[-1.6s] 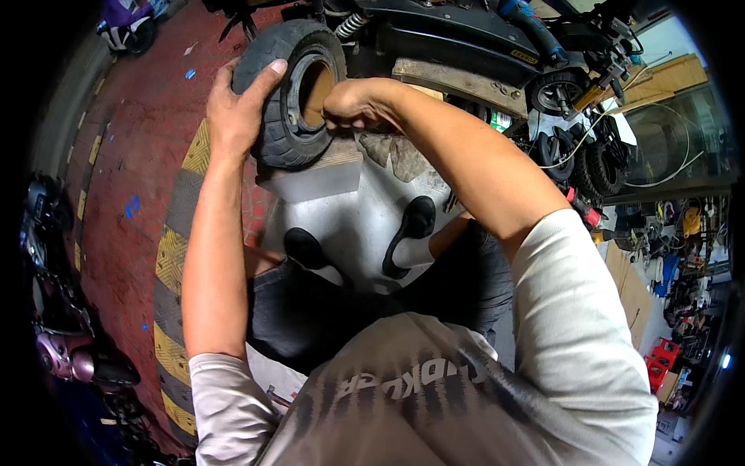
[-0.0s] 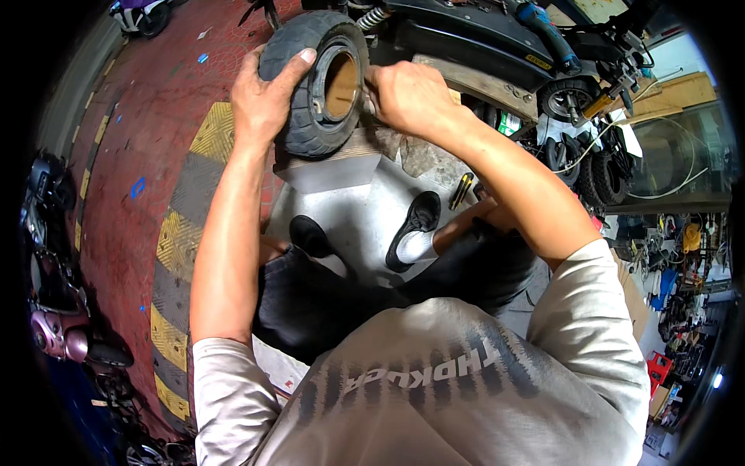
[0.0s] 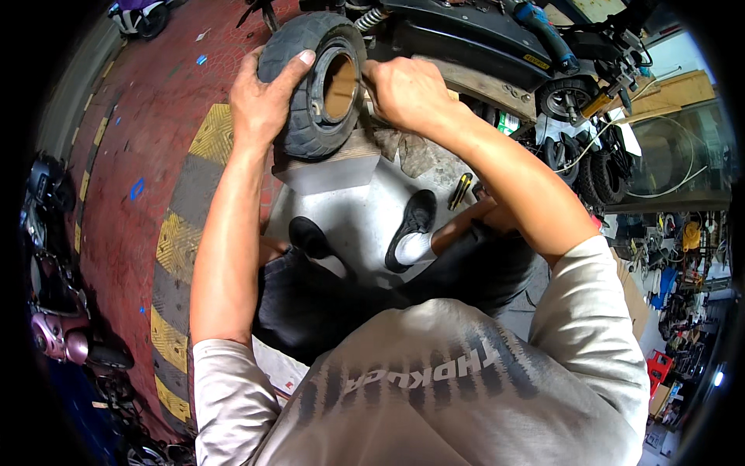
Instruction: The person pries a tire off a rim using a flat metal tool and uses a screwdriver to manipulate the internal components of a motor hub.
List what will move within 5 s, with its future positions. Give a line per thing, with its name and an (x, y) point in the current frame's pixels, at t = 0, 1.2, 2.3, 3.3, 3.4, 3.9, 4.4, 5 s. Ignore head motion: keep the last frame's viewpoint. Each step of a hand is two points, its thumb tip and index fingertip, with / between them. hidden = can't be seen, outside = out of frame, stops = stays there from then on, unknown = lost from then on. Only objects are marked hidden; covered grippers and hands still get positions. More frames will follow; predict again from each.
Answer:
small black scooter tire on metal rim: (313, 85) (315, 85) (313, 84) (311, 85) (318, 84) (314, 88) (319, 85) (322, 100)
thin flat metal tool: (359, 79) (354, 85) (335, 105) (348, 113) (367, 94) (353, 71) (352, 103) (353, 106)
left hand: (312, 54)/(279, 47) (304, 57)/(271, 52) (303, 55)/(275, 51) (303, 57)/(278, 55) (308, 56)/(276, 52) (307, 58)/(277, 54) (322, 40)/(281, 30) (325, 74)/(295, 30)
right hand: (378, 88)/(378, 83) (382, 107)/(381, 101) (364, 108)/(363, 107) (363, 112)/(367, 122) (369, 99)/(376, 103) (365, 81)/(367, 80) (353, 107)/(355, 116) (353, 110)/(366, 117)

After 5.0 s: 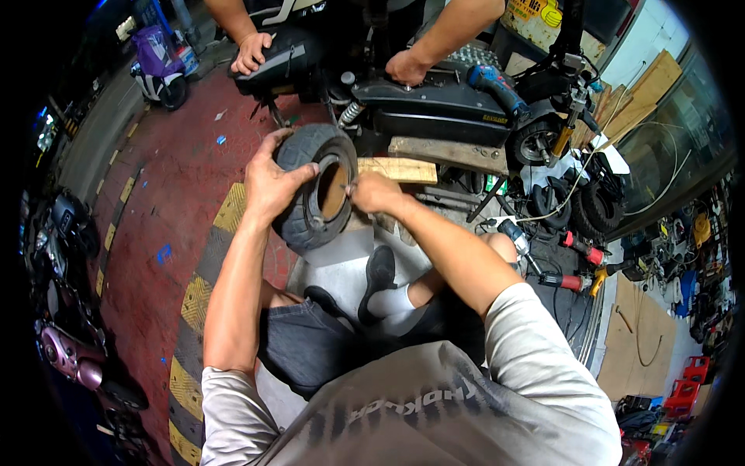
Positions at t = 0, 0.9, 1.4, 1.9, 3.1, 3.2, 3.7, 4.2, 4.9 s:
small black scooter tire on metal rim: (315, 186) (319, 171) (322, 171) (319, 171) (321, 172) (320, 175) (313, 176) (324, 175) (314, 178)
thin flat metal tool: (346, 188) (347, 166) (348, 159) (350, 150) (351, 152) (350, 152) (342, 155) (339, 150) (334, 143)
right hand: (346, 191)/(358, 196) (357, 175)/(361, 174) (369, 199)/(365, 195) (360, 157)/(363, 153) (360, 158)/(365, 161) (360, 171)/(363, 172) (353, 160)/(359, 159) (368, 180)/(369, 177) (345, 149)/(348, 146)

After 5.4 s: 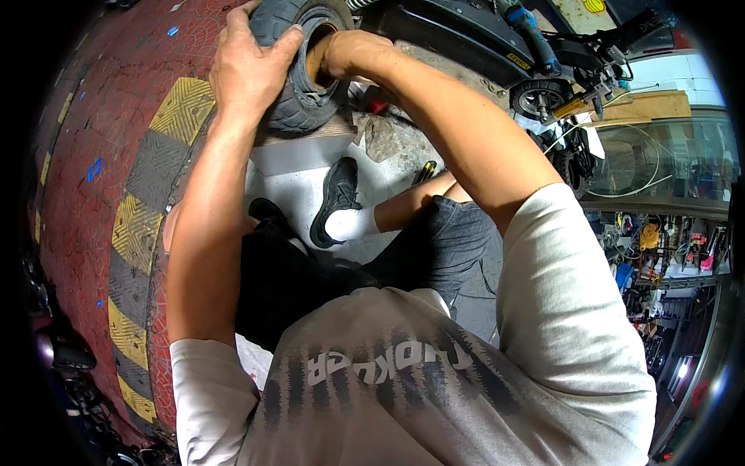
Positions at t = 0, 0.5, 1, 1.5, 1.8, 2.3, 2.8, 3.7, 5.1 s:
small black scooter tire on metal rim: (303, 61) (306, 61) (311, 57) (309, 60) (312, 60) (328, 57) (337, 49) (319, 52) (324, 49)
thin flat metal tool: (341, 25) (337, 25) (338, 24) (339, 23) (347, 48) (351, 91) (360, 60) (344, 70) (343, 86)
left hand: (301, 26)/(258, 2) (306, 26)/(262, 3) (309, 28)/(264, 2) (302, 31)/(257, 9) (314, 29)/(267, 2) (355, 23)/outside (336, 54)/(298, 4) (325, 28)/(267, 12) (339, 27)/(281, 16)
right hand: (342, 72)/(343, 66) (353, 34)/(359, 35) (350, 73)/(352, 71) (355, 31)/(358, 30) (359, 51)/(362, 50) (365, 98)/(364, 96) (368, 65)/(372, 71) (350, 76)/(355, 78) (357, 92)/(359, 97)

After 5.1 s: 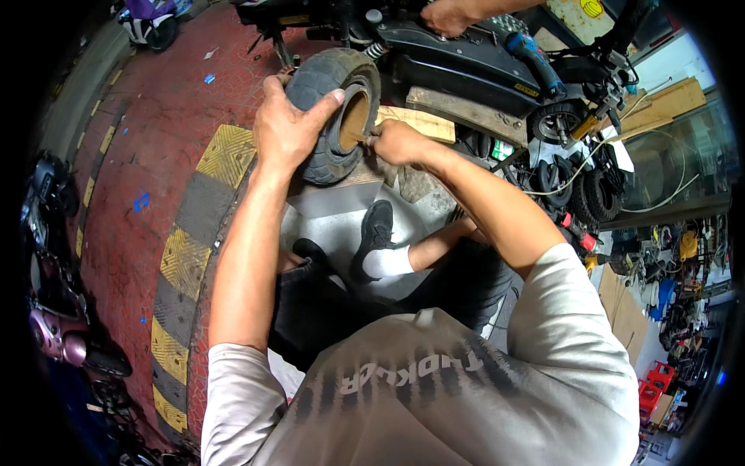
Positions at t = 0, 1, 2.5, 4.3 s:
small black scooter tire on metal rim: (333, 114) (326, 118) (326, 118) (351, 110)
thin flat metal tool: (361, 139) (350, 132) (361, 100) hidden
left hand: (340, 94)/(292, 87) (327, 93)/(278, 87) (326, 93)/(273, 90) (321, 94)/(269, 89)
right hand: (373, 144)/(377, 148) (366, 135)/(374, 131) (371, 113)/(371, 110) (362, 142)/(360, 141)

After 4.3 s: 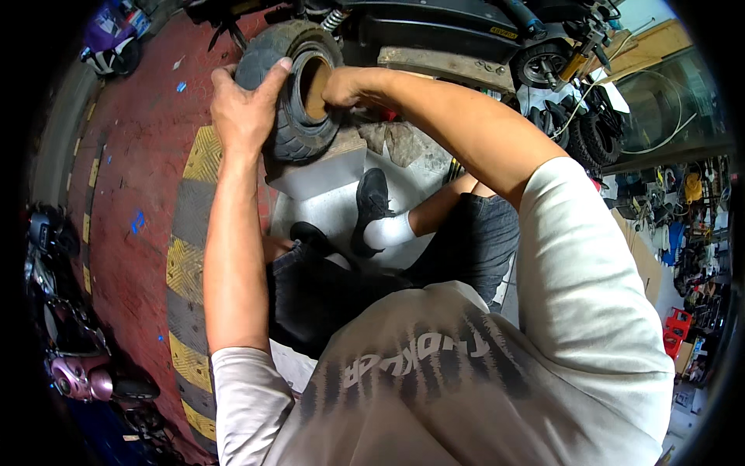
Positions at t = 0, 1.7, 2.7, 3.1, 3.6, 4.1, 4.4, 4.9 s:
small black scooter tire on metal rim: (292, 90) (270, 107) (268, 107) (277, 101) (257, 128) (248, 115) (260, 105) (255, 107)
thin flat metal tool: hidden (306, 76) (307, 77) (305, 107) (304, 143) (307, 113) (308, 103) (295, 87)
left hand: (256, 84)/(207, 96) (267, 81)/(216, 90) (264, 82)/(217, 93) (265, 78)/(218, 89) (231, 104)/(196, 102) (237, 99)/(202, 86) (258, 89)/(212, 76) (248, 90)/(207, 86)
right hand: (322, 119)/(320, 120) (327, 81)/(322, 72) (326, 88)/(326, 84) (324, 118)/(325, 114) (316, 146)/(319, 149) (312, 112)/(317, 110) (321, 105)/(324, 103) (325, 89)/(322, 85)

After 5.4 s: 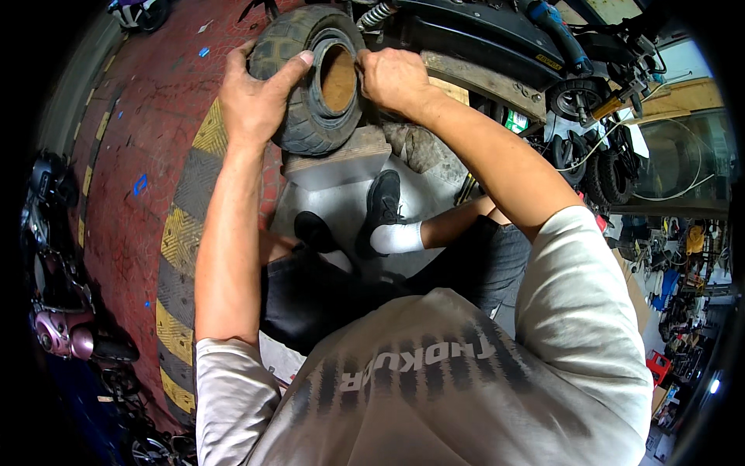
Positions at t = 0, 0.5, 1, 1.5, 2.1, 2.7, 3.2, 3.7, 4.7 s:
small black scooter tire on metal rim: (309, 79) (309, 82) (311, 82) (305, 87) (311, 90) (309, 89) (315, 89) (314, 90) (322, 89)
thin flat metal tool: (355, 62) (353, 77) (354, 44) (348, 97) (354, 70) (348, 46) (358, 86) (360, 94) (370, 89)
left hand: (308, 55)/(260, 44) (304, 53)/(259, 46) (308, 50)/(265, 43) (305, 59)/(263, 49) (311, 58)/(262, 46) (308, 58)/(263, 46) (311, 57)/(264, 45) (311, 59)/(262, 46) (326, 55)/(284, 32)
right hand: (371, 72)/(372, 68) (372, 85)/(373, 77) (368, 54)/(373, 51) (374, 95)/(381, 91) (367, 74)/(373, 74) (366, 60)/(370, 51) (369, 84)/(377, 81) (361, 92)/(373, 99) (372, 87)/(388, 90)

